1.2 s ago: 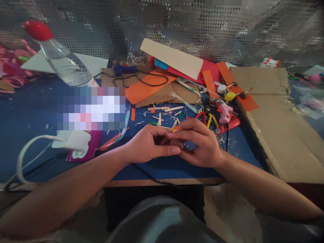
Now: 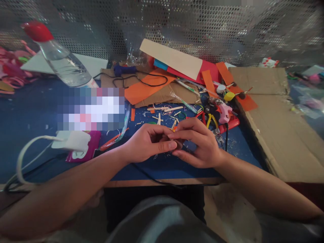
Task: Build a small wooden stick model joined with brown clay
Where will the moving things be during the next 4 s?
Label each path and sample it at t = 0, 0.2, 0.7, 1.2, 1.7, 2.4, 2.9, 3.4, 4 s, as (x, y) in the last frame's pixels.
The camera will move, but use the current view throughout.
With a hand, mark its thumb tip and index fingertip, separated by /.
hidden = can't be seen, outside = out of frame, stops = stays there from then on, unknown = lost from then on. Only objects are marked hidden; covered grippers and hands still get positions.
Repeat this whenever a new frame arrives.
left hand: (184, 147)/(177, 146) (183, 144)/(181, 144) (182, 146)/(175, 140) (183, 140)/(177, 147) (184, 147)/(177, 150) (187, 156)/(175, 151) (182, 151)/(170, 150) (182, 152)/(167, 150) (183, 151)/(170, 150)
right hand: (172, 154)/(169, 137) (170, 156)/(172, 129) (179, 152)/(169, 134) (177, 152)/(168, 132) (174, 152)/(167, 136) (172, 151)/(166, 140) (170, 148)/(164, 140) stops

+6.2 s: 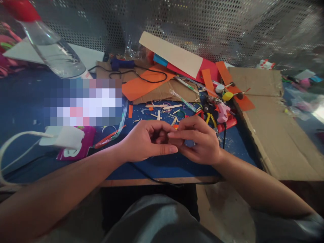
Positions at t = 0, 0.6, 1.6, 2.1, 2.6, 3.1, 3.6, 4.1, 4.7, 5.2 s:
left hand: (182, 152)/(176, 140) (183, 147)/(176, 138) (182, 152)/(180, 150) (179, 151)/(179, 153) (178, 144)/(178, 146) (179, 143)/(175, 152) (179, 144)/(176, 150) (185, 153)/(175, 152) (196, 154)/(178, 146) (227, 130)/(196, 125)
right hand: (172, 144)/(168, 136) (173, 142)/(169, 129) (175, 146)/(167, 129) (172, 157)/(165, 133) (173, 160)/(165, 130) (168, 153)/(175, 134) (169, 153)/(169, 132) (168, 155)/(165, 135) (173, 144)/(167, 138) (186, 122)/(180, 117)

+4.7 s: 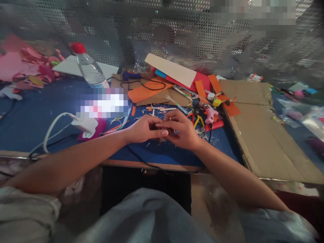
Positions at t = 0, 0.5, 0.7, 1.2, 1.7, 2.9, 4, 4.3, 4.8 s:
brown clay piece: (164, 129) hidden hidden hidden hidden (165, 116) (163, 114) (163, 114) (165, 112)
wooden stick model with bottle-cap wheels: (158, 117) (158, 117) (158, 117) (158, 117) (158, 122) (148, 113) (144, 112) stops
left hand: (171, 135)/(165, 135) (186, 115)/(176, 118) (181, 113)/(168, 118) (171, 135)/(157, 137) (170, 151)/(167, 147) (167, 115)/(170, 121) (163, 114)/(164, 118) (165, 116)/(165, 110) (165, 114)/(164, 112)
right hand: (160, 132)/(156, 126) (168, 115)/(163, 111) (163, 113)/(158, 110) (157, 132)/(149, 119) (161, 134)/(165, 119) (163, 114)/(161, 110) (161, 121)/(160, 113) (161, 117)/(162, 115) (160, 120)/(165, 109)

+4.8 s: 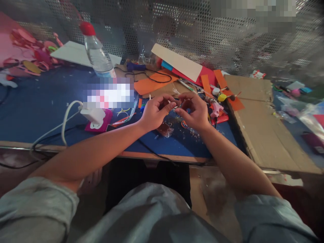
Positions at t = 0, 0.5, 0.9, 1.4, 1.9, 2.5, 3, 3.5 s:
left hand: (178, 104)/(175, 103) (175, 98)/(172, 99) (178, 101)/(177, 95) (178, 100)/(176, 100) (178, 100)/(175, 101) (177, 104)/(179, 108) (179, 103)/(178, 109) (176, 96)/(188, 108)
right hand: (173, 110)/(176, 100) (187, 99)/(185, 99) (184, 103)/(178, 102) (176, 103)/(180, 104) (175, 105)/(174, 98) (176, 109)/(177, 101) (179, 111)/(175, 97) (177, 115)/(167, 100)

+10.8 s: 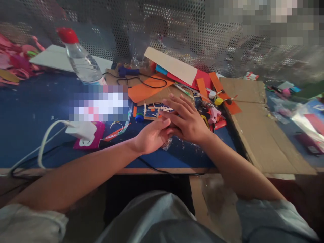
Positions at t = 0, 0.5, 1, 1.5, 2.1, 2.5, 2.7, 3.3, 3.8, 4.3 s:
left hand: (173, 116)/(179, 119) (178, 127)/(183, 110) (182, 122)/(178, 119) (182, 122)/(176, 118) (185, 126)/(177, 122) (184, 125)/(179, 120) (182, 121)/(178, 120) (183, 124)/(178, 122) (183, 123)/(178, 122) (185, 125)/(180, 123)
right hand: (165, 137)/(157, 112) (176, 133)/(173, 118) (173, 127)/(173, 114) (172, 128)/(172, 113) (174, 125)/(173, 115) (174, 124)/(172, 114) (173, 127)/(172, 112) (173, 127)/(173, 113) (173, 126)/(171, 113) (172, 127)/(170, 117)

